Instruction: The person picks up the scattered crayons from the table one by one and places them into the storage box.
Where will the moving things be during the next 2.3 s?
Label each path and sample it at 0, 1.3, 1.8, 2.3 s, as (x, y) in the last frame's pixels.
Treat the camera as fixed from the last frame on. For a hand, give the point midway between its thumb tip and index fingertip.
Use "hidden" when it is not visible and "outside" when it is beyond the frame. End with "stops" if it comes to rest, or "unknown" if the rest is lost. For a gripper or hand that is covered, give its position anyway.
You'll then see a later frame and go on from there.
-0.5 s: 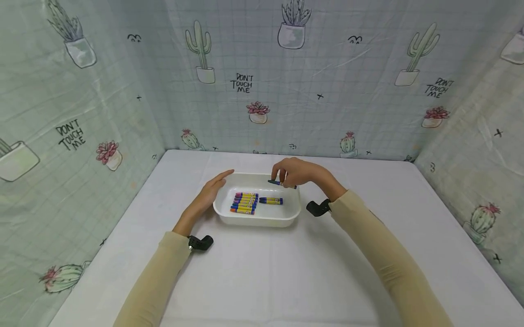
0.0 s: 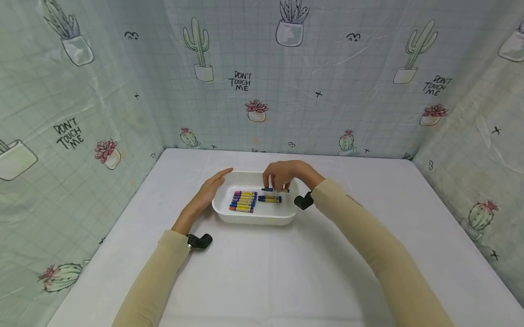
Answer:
dark green crayon: (275, 190) (270, 203) stops
right hand: (270, 191) (265, 202) (267, 201) (267, 189)

